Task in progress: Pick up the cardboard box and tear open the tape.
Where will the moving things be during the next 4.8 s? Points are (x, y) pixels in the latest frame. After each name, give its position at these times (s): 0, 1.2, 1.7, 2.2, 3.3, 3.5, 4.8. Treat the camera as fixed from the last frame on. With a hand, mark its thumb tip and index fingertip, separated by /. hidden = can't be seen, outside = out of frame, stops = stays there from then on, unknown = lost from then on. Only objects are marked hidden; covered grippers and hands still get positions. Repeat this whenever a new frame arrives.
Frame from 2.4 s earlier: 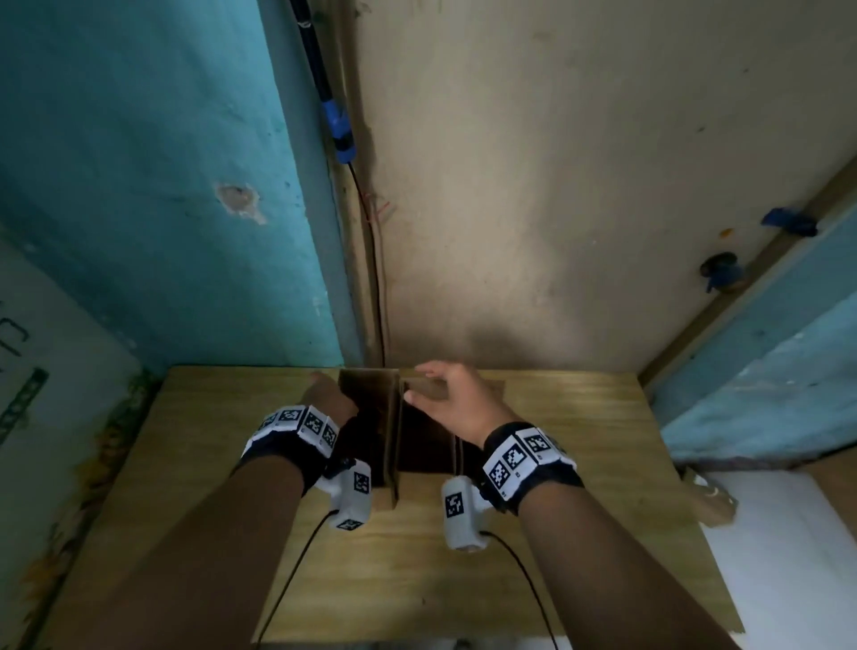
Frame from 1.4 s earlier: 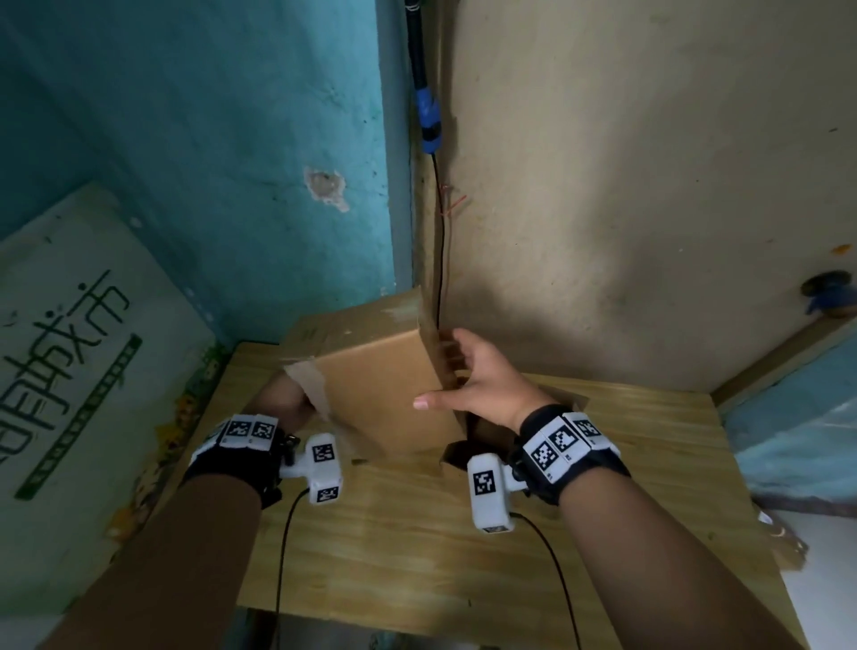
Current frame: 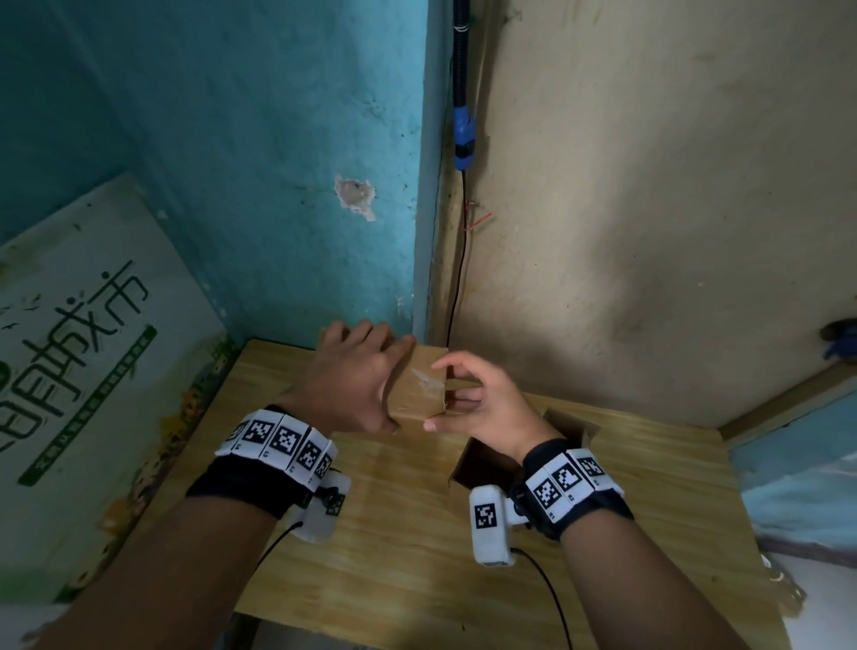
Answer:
brown cardboard box with pale tape marks: (399, 386) (410, 386) (410, 386) (410, 387) (404, 373) (403, 372) (451, 428)
strip of clear tape: (428, 381) (440, 382) (437, 383) (436, 382) (446, 369) (452, 377) (470, 383)
left hand: (402, 434)/(409, 337) (413, 435)/(416, 337) (411, 436)/(415, 339) (410, 435)/(414, 338) (409, 421)/(404, 328) (407, 424)/(404, 327) (435, 459)/(443, 377)
right hand: (422, 429)/(429, 368) (442, 369)/(440, 370) (439, 379)/(437, 373) (439, 378)/(438, 374) (455, 372)/(451, 364) (463, 374)/(457, 376) (484, 386)/(487, 385)

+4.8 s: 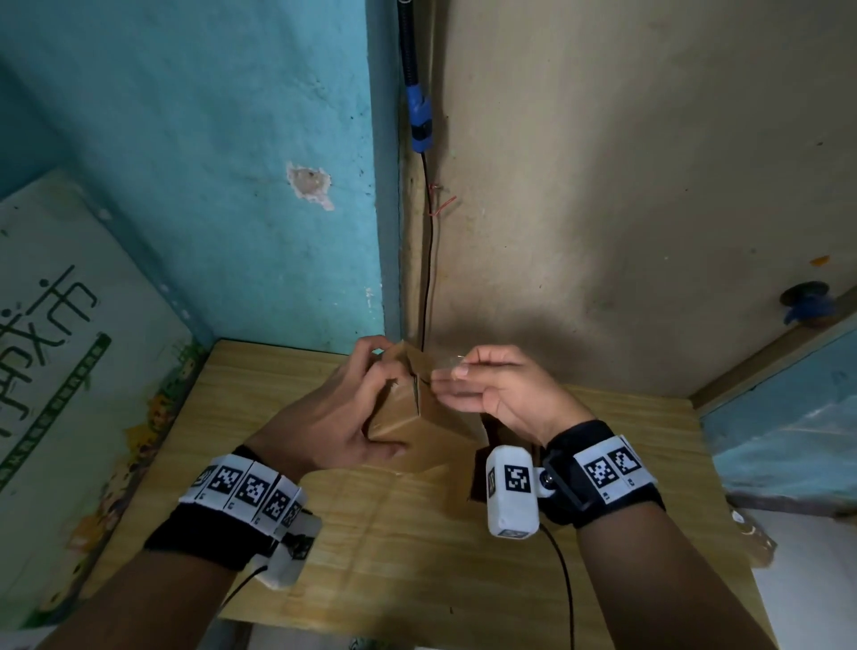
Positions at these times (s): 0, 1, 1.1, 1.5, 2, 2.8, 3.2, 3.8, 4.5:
brown cardboard box with pale tape marks: (422, 418) (414, 393) (412, 392) (416, 397) (409, 398) (408, 405) (403, 413) (388, 424) (349, 413)
strip of clear tape: (439, 371) (486, 367) (485, 366) (483, 365) (471, 375) (482, 377) (481, 380) (443, 350) (444, 366)
left hand: (408, 451)/(411, 368) (382, 436)/(368, 374) (381, 436)/(365, 374) (384, 441)/(372, 379) (378, 441)/(369, 380) (375, 445)/(361, 383) (370, 445)/(353, 381) (347, 434)/(340, 378) (310, 415)/(302, 380)
right hand: (454, 373)/(456, 372) (517, 342)/(523, 349) (510, 350)/(512, 353) (480, 391)/(489, 339) (470, 393)/(463, 397) (507, 393)/(478, 380) (488, 376)/(472, 387) (455, 355)/(443, 374) (434, 375)/(441, 376)

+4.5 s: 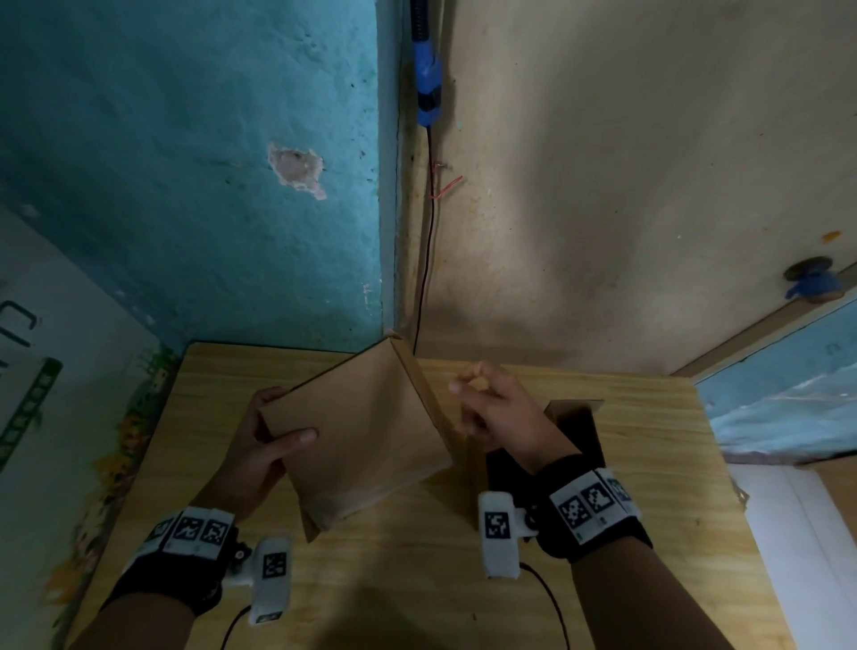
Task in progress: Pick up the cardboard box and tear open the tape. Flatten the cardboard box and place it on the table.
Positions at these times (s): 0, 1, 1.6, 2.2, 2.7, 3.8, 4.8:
brown cardboard box with pale tape marks: (359, 432) (303, 434) (332, 446) (325, 451) (332, 474) (355, 490) (312, 433)
strip of clear tape: (474, 383) hidden hidden (404, 534) stops
left hand: (319, 443)/(300, 394) (264, 440)/(237, 397) (290, 456)/(276, 406) (279, 469)/(252, 402) (307, 523)/(299, 441) (322, 552)/(316, 429) (249, 427)/(248, 401)
right hand: (454, 384)/(461, 384) (398, 497)/(398, 492) (395, 531)/(401, 530) (431, 469)/(428, 420) (413, 442)/(399, 418) (376, 467)/(397, 459) (425, 436)/(419, 441)

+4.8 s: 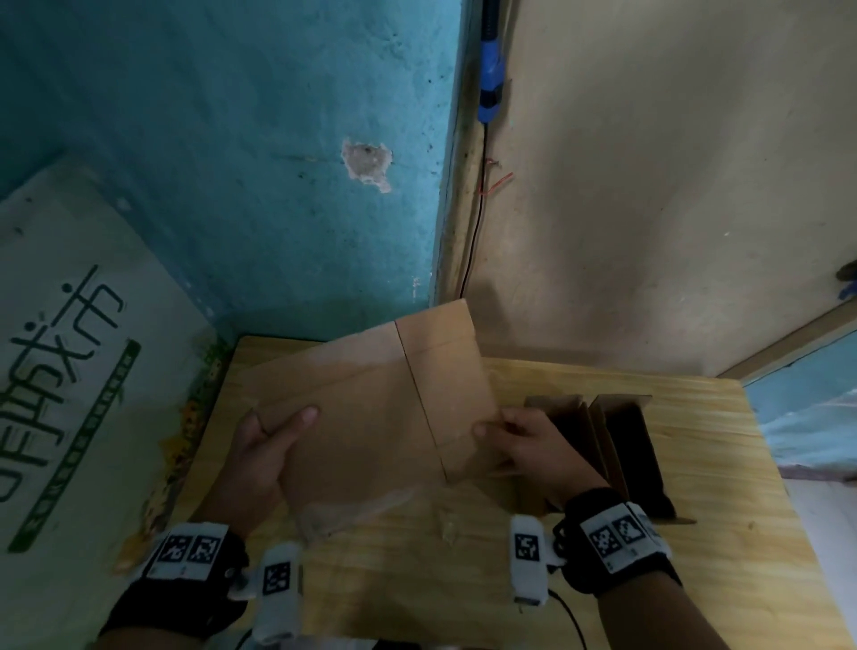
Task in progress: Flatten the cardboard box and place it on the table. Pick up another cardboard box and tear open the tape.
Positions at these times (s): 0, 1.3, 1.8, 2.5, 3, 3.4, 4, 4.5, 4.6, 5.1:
brown cardboard box with pale tape marks: (372, 415) (347, 439) (356, 438) stops
brown cardboard box: (562, 432) (562, 432) (562, 432) (571, 454) (599, 423) (600, 419) (606, 443) (622, 462) stops
strip of clear tape: hidden hidden hidden hidden hidden (586, 388) (586, 422) (590, 448) stops
left hand: (313, 408)/(310, 385) (308, 479)/(286, 492) (391, 432)/(388, 419) (517, 434)/(532, 434) (500, 406)/(516, 382) (540, 409)/(512, 340) (557, 488)/(546, 375) (570, 506)/(565, 400) stops
right hand: (479, 423)/(471, 429) (527, 406)/(528, 382) (638, 406)/(644, 388) (657, 444)/(658, 421) (626, 427)/(626, 338) (594, 461)/(593, 365) (587, 483)/(582, 395) (596, 505)/(598, 456) (594, 505)/(598, 451) (598, 505)/(596, 431)

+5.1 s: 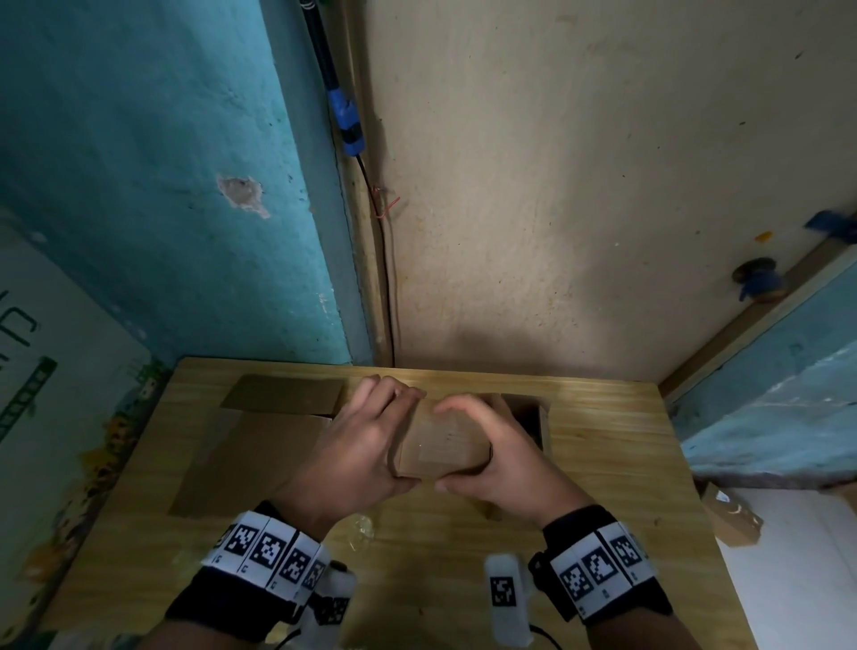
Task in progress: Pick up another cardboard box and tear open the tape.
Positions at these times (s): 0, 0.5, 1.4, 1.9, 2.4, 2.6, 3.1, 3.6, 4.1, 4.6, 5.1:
strip of clear tape: (437, 436) (437, 438) (442, 437) (451, 432) (442, 433) (439, 430) (446, 429) (470, 424) (486, 414) (471, 433) (459, 428)
left hand: (419, 489)/(423, 393) (424, 494)/(423, 398) (430, 490)/(433, 397) (435, 486)/(440, 395) (427, 486)/(432, 394) (424, 486)/(429, 394) (437, 486)/(438, 393) (427, 489)/(431, 395) (433, 498)/(419, 401) (438, 500)/(434, 400) (431, 503)/(404, 399)
right hand: (436, 487)/(433, 418) (436, 492)/(434, 438) (443, 492)/(455, 450) (447, 488)/(452, 428) (438, 486)/(438, 432) (434, 482)/(448, 444) (446, 426)/(447, 426) (469, 405)/(468, 423) (501, 395)/(500, 400) (492, 394)/(483, 399) (504, 391)/(515, 406)

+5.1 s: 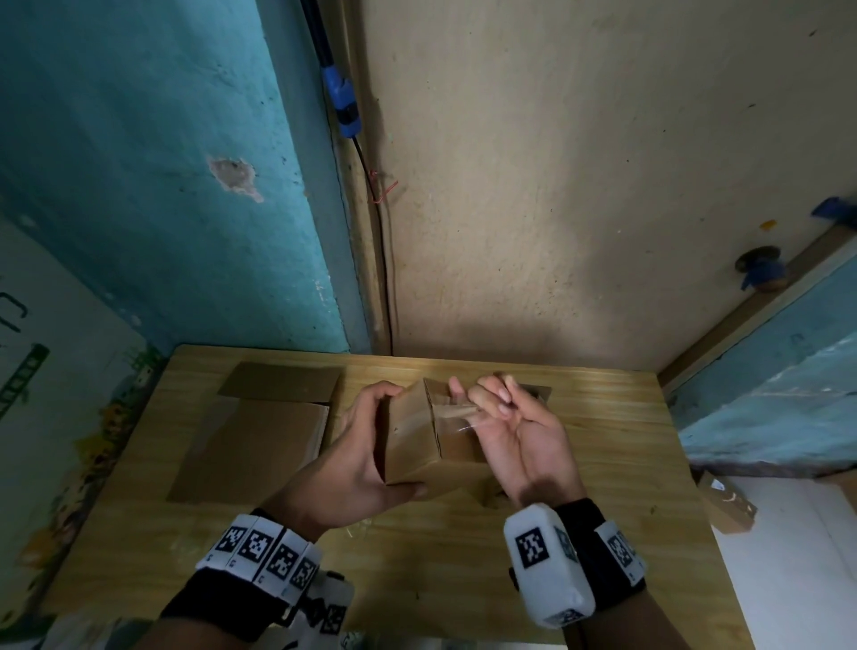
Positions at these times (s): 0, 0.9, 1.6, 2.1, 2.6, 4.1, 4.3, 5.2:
brown cardboard box: (428, 440) (431, 468) (417, 449) (415, 436) (391, 435) (403, 446) (403, 444) (401, 411)
strip of clear tape: (457, 417) (445, 452) (464, 453) (446, 446) (409, 433) (415, 436) (412, 430) (477, 375)
left hand: (427, 491)/(401, 387) (430, 515)/(429, 425) (371, 499)/(367, 407) (412, 484)/(401, 384) (386, 469)/(397, 389) (401, 488)/(405, 406) (401, 492)/(402, 400) (378, 452)/(363, 366)
right hand: (502, 379)/(514, 395) (436, 477)/(442, 447) (457, 491)/(470, 397) (426, 483)/(428, 409) (444, 431)/(433, 433) (417, 446)/(401, 422) (425, 429)/(405, 423) (479, 390)/(485, 361)

